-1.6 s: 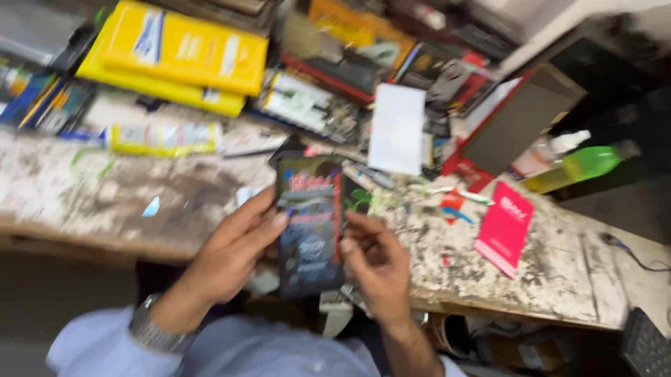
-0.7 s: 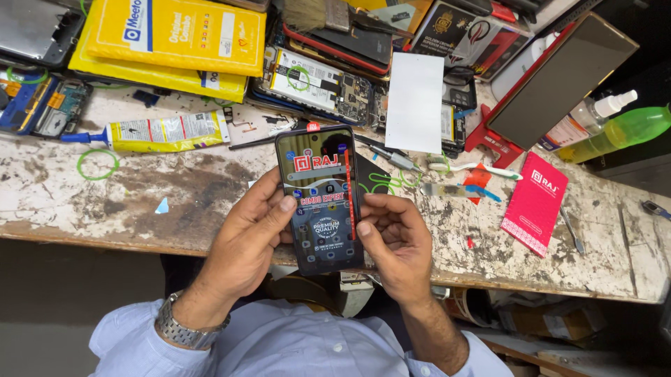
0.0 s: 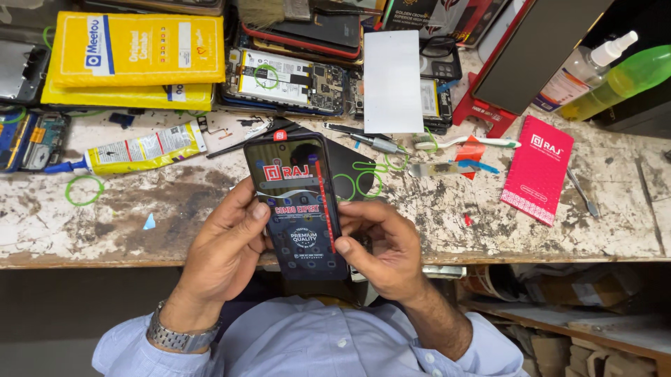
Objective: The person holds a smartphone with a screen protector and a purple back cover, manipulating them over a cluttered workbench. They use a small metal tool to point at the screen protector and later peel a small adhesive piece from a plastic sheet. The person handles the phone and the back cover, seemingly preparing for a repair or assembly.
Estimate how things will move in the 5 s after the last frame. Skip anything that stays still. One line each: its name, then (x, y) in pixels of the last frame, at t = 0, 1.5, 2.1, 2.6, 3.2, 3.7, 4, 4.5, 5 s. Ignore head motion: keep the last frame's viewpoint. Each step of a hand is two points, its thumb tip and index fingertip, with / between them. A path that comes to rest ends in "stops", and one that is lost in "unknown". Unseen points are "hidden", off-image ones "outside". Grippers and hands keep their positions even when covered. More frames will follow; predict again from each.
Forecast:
smartphone with printed screen protector: (298, 213) (297, 212) (293, 215) (294, 217) (294, 219) (307, 239) (324, 262) (334, 269) (328, 267)
left hand: (261, 206)/(280, 171) (259, 213)/(274, 170) (256, 216)/(273, 174) (256, 218)/(273, 176) (256, 220)/(269, 176) (269, 253)/(279, 196) (291, 264)/(299, 211) (302, 267)/(315, 217) (297, 263)/(310, 216)
right hand: (341, 243)/(346, 208) (338, 237)/(342, 203) (337, 239)/(339, 205) (337, 240)/(340, 206) (338, 241)/(353, 206) (355, 241)/(373, 199) (348, 211)/(351, 188) (354, 224)/(358, 230) (345, 224)/(348, 228)

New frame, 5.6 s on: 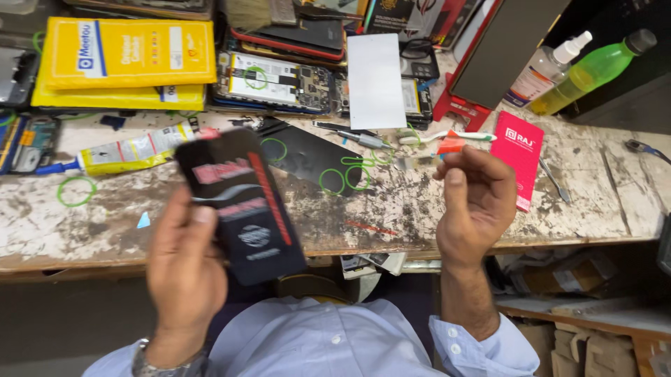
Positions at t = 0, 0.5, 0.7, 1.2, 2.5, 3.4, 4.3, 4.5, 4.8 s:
smartphone with printed screen protector: (240, 206) (288, 195) (288, 203) (314, 246) (312, 275) (313, 275) (306, 283) (300, 272) (280, 265)
left hand: (206, 214)/(205, 177) (251, 190)/(241, 154) (258, 197)/(253, 154) (290, 235)/(304, 189) (294, 257)/(313, 223) (295, 261)/(322, 226) (280, 265)/(307, 228) (266, 257)/(289, 214) (249, 248)/(269, 201)
right hand: (453, 171)/(469, 154) (413, 184)/(418, 172) (410, 186)/(416, 174) (397, 196)/(399, 189) (359, 225)/(371, 221) (355, 230)/(376, 231) (291, 166)/(290, 153) (243, 137)/(245, 127) (240, 133)/(244, 125)

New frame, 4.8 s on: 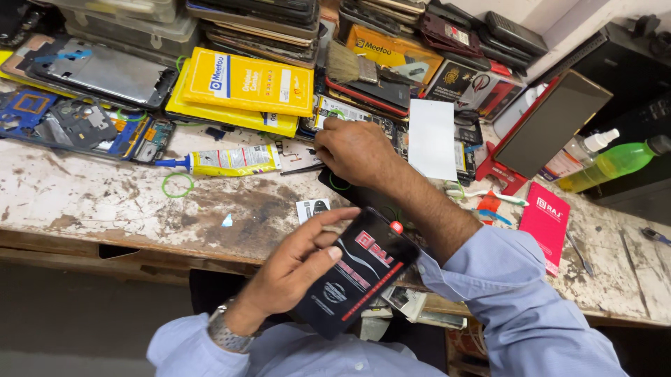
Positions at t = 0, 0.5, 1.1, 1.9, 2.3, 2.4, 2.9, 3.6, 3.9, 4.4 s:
smartphone with printed screen protector: (353, 272) (308, 252) (321, 229) stops
left hand: (334, 252)/(353, 215) (317, 228)/(338, 205) (335, 212)/(338, 196) (402, 228)/(401, 226) (415, 230)/(410, 230) (418, 230)/(411, 230) (419, 231)/(410, 231) (417, 232)/(409, 235) (411, 230)/(405, 230) (413, 231)/(407, 229)
right hand: (321, 155)/(324, 149) (323, 152)/(324, 147) (402, 181)/(406, 172) (419, 238)/(460, 226) (426, 238)/(457, 234) (427, 237)/(449, 238) (423, 232)/(442, 235) (421, 229)/(443, 229) (421, 230)/(434, 225) (422, 238)/(430, 228)

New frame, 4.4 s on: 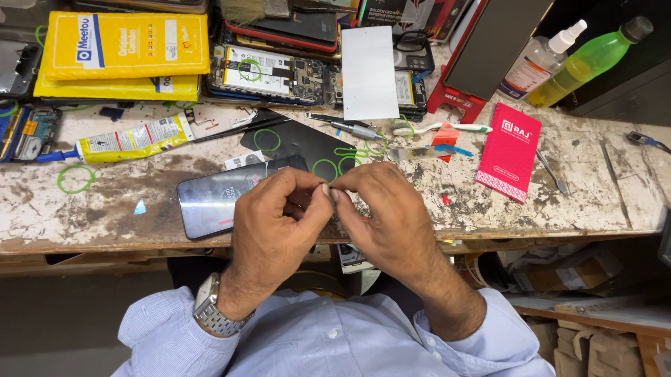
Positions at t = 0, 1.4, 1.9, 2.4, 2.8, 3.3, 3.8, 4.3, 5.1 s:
left hand: (325, 189)/(318, 188) (314, 188)/(312, 191) (320, 188)/(315, 192) (325, 194)/(317, 195) (328, 196)/(318, 195) (327, 194)/(319, 196) (331, 199)/(322, 196) (324, 192)/(318, 192) (332, 206)/(323, 204)
right hand: (337, 195)/(341, 183) (354, 183)/(356, 177) (362, 191)/(366, 184) (342, 199)/(341, 187) (341, 199)/(342, 188) (344, 193)/(345, 191) (346, 189)/(342, 191) (343, 199)/(339, 193) (341, 203)/(337, 187)

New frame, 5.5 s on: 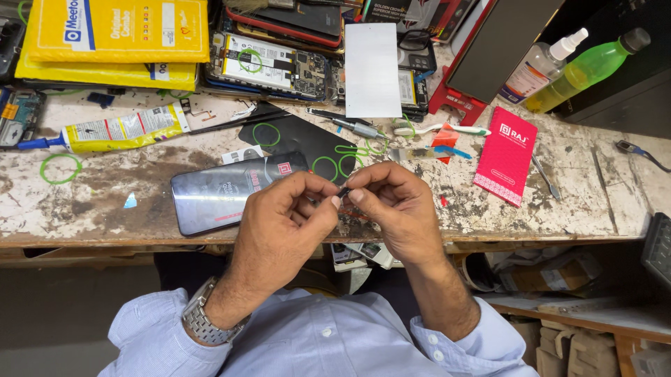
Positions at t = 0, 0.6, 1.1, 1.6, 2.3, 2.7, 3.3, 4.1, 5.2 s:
left hand: (333, 203)/(333, 196) (342, 207)/(334, 196) (342, 218)/(342, 198) (337, 215)/(336, 199) (333, 211)/(336, 200) (335, 215)/(338, 200) (325, 207)/(321, 190) (332, 213)/(333, 194) (330, 221)/(323, 211)
right hand: (356, 193)/(356, 183) (351, 198)/(357, 174) (349, 193)/(366, 172) (346, 196)/(361, 171) (352, 191)/(361, 172) (354, 192)/(368, 178) (349, 191)/(350, 175) (345, 198)/(357, 163) (353, 193)/(364, 174)

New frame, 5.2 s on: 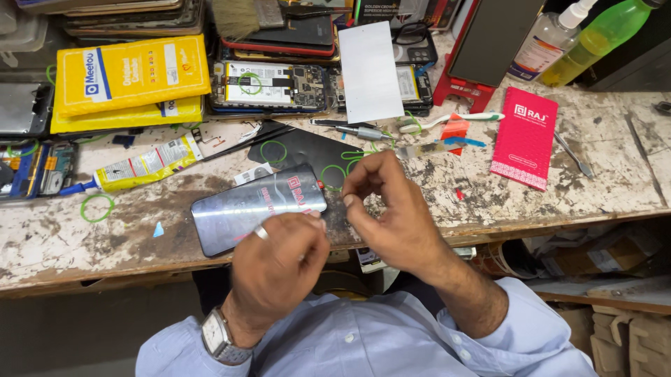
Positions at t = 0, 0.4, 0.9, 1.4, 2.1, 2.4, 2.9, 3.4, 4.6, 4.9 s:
small black adhesive strip: (328, 205) (326, 205) (333, 201) (337, 203) (345, 209) (344, 210) (344, 212) (337, 206) (343, 209) (341, 212)
left hand: (325, 231)/(313, 223) (317, 216)/(299, 190) (324, 210)/(307, 187) (329, 212)/(313, 188) (336, 215)/(323, 192) (337, 218)/(323, 192) (336, 219)/(324, 193) (329, 213)/(316, 190) (336, 216)/(325, 190) (334, 218)/(324, 192)
right hand: (348, 200)/(356, 180) (353, 200)/(346, 191) (375, 193)/(372, 184) (389, 187)/(378, 183) (354, 215)/(359, 204) (354, 217)/(356, 207) (355, 219)/(357, 212) (371, 203)/(378, 195) (353, 219)/(352, 207) (356, 222)/(350, 213)

